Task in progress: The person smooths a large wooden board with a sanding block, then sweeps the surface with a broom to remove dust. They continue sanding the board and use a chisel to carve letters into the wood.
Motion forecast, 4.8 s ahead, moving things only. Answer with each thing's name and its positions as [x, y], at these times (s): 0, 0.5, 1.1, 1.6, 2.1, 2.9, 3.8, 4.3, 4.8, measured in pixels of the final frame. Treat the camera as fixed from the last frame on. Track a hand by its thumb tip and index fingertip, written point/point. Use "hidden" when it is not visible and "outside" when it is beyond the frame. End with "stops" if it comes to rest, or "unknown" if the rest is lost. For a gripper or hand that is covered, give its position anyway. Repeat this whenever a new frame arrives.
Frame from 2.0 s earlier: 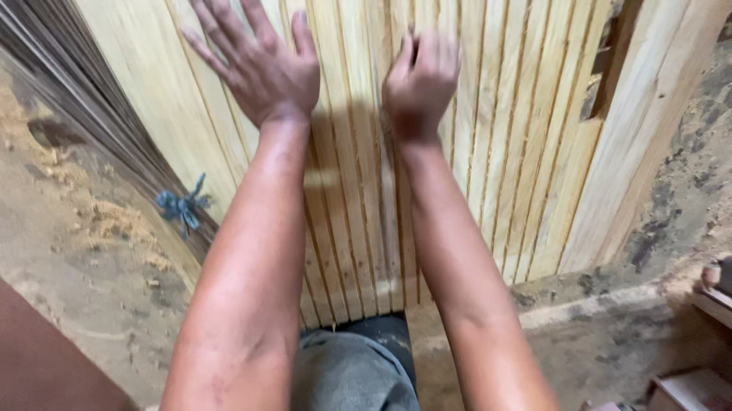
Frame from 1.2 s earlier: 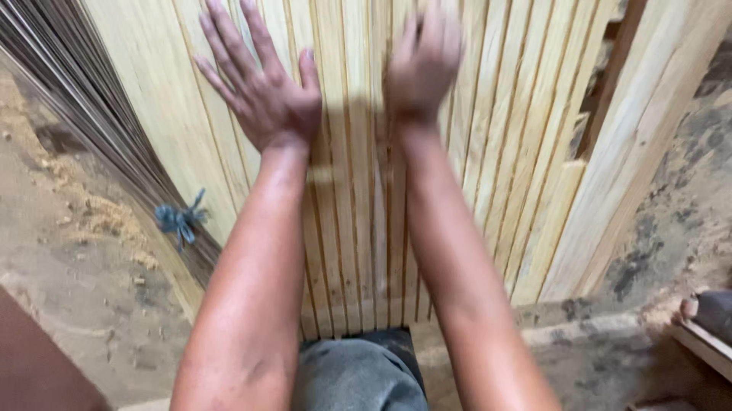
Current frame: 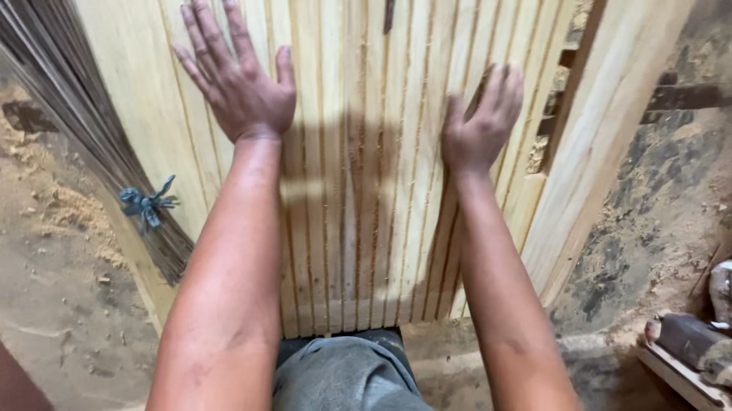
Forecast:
folded dark red sandpaper: [389, 15] [389, 15] [388, 142] [387, 228] [396, 230] [396, 230] [396, 230] [425, 238] [377, 210]
left hand: [280, 41]/outside [298, 31]/outside [386, 41]/[388, 45] [390, 228]/[379, 230] [382, 149]/[379, 143] [371, 183]/[355, 171] [266, 61]/[206, 23] [267, 62]/[210, 26] [264, 56]/[205, 21]
right hand: [458, 77]/[501, 53] [451, 89]/[497, 59] [454, 96]/[497, 65] [450, 93]/[492, 64] [452, 93]/[494, 66] [451, 88]/[497, 57] [423, 155]/[439, 149] [393, 226]/[406, 224] [374, 203]/[383, 195]

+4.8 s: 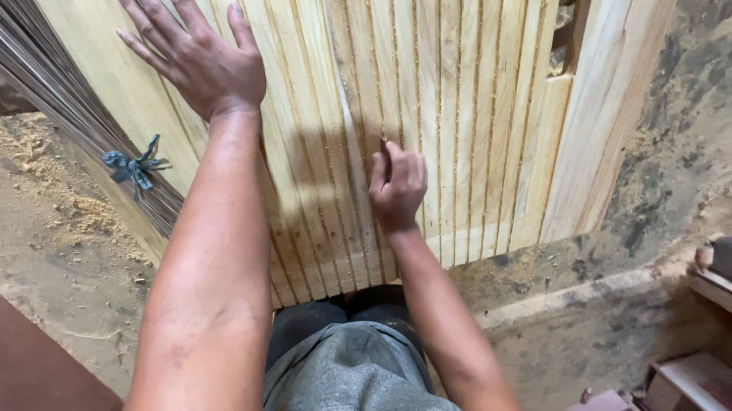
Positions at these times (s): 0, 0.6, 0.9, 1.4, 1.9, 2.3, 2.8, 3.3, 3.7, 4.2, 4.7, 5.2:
folded dark red sandpaper: [385, 158] [371, 151] [361, 86] [377, 148] [379, 127] [376, 119] [372, 110] [368, 86] [368, 81] [365, 64] [363, 91] [372, 113]
left hand: [231, 3]/outside outside outside outside outside outside outside outside outside outside stops
right hand: [384, 154]/[392, 143] [382, 155]/[384, 138] [374, 118]/[374, 99] [380, 144]/[387, 142] [386, 121]/[389, 130] [385, 127]/[385, 136] [379, 111]/[380, 118] [378, 92]/[379, 99] [381, 81]/[381, 90] [381, 73]/[380, 82] [380, 79]/[378, 89] [388, 100]/[383, 109]

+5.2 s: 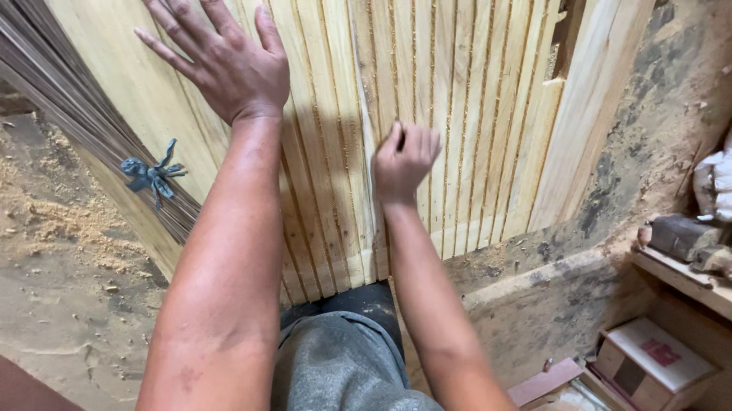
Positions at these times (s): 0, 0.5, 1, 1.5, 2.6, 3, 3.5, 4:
folded dark red sandpaper: [400, 136] [400, 145] [408, 163] [425, 150] [423, 62] [428, 74] [429, 64] [431, 80]
right hand: [401, 119]/[396, 127] [402, 127]/[398, 136] [406, 146]/[407, 154] [425, 132]/[426, 139] [428, 52]/[424, 53] [431, 51]/[424, 61] [430, 45]/[420, 57] [433, 55]/[424, 62]

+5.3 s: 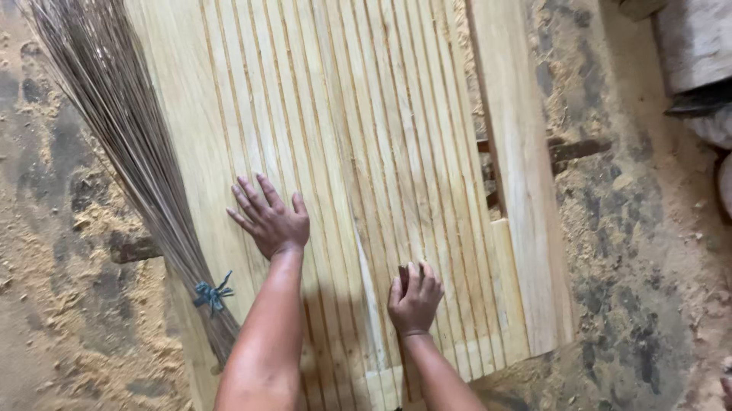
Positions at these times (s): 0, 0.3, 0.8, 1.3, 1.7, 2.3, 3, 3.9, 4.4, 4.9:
folded dark red sandpaper: [404, 277] [402, 274] [402, 298] [366, 320] [314, 349] [289, 375] [180, 319] outside outside hidden
left hand: [295, 198]/[256, 178] [294, 191]/[253, 171] [319, 309]/[290, 283] outside outside outside outside outside outside outside
right hand: [397, 281]/[411, 267] [396, 276]/[411, 262] [390, 299]/[405, 287] [369, 344]/[377, 335] [318, 357]/[327, 351] [295, 374]/[302, 364] [192, 321]/[198, 309] outside outside outside

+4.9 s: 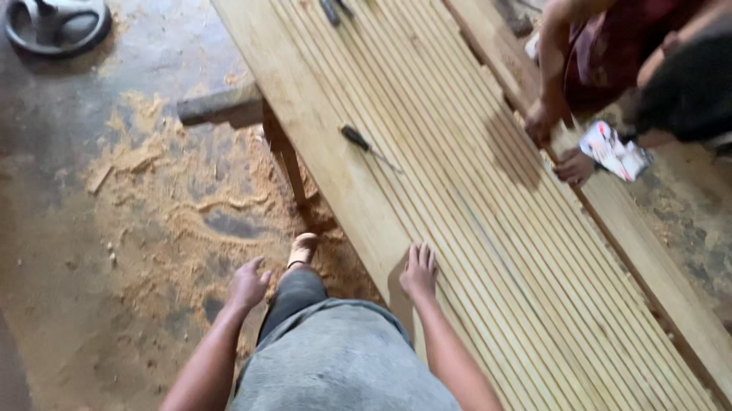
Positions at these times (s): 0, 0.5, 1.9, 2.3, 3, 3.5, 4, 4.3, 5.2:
folded dark red sandpaper: hidden hidden [326, 383] outside outside outside hidden hidden hidden
chisel with dark brown handle: [329, 11] [329, 11] [378, 268] outside outside outside outside hidden hidden
left hand: [273, 270]/[264, 254] [323, 149]/[316, 126] [360, 281]/[367, 277] outside outside outside outside outside outside
right hand: [413, 263]/[418, 243] [411, 286]/[418, 267] [327, 377]/[334, 375] outside outside outside outside outside outside

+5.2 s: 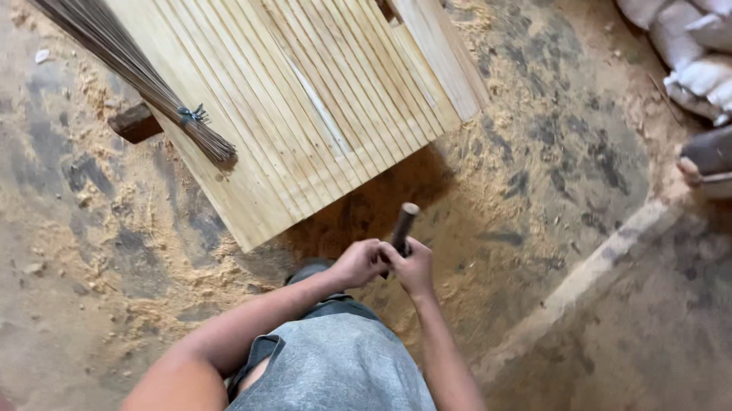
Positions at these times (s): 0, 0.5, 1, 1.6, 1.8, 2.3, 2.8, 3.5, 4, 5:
folded dark red sandpaper: hidden hidden [310, 86] [310, 86] [315, 33] [326, 19] [309, 35] [286, 58] [286, 58] hidden
chisel with dark brown handle: [399, 236] [328, 166] [322, 107] [402, 43] [416, 18] [428, 10] [431, 37] [437, 8] [451, 62] [419, 37]
left hand: [390, 269]/[386, 262] [336, 191]/[332, 187] [332, 135]/[329, 129] [362, 55]/[354, 47] [335, 34]/[321, 10] [325, 20]/outside [314, 49]/[310, 27] [332, 49]/[324, 30] [382, 79]/[368, 65] [383, 75]/[374, 59]
right hand: [385, 246]/[390, 253] [362, 178]/[359, 182] [341, 96]/[331, 94] [395, 31]/[379, 48] [411, 4]/[392, 23] outside/[404, 13] [421, 27]/[407, 36] [442, 8]/[425, 14] [458, 61]/[443, 67] [438, 26]/[414, 38]

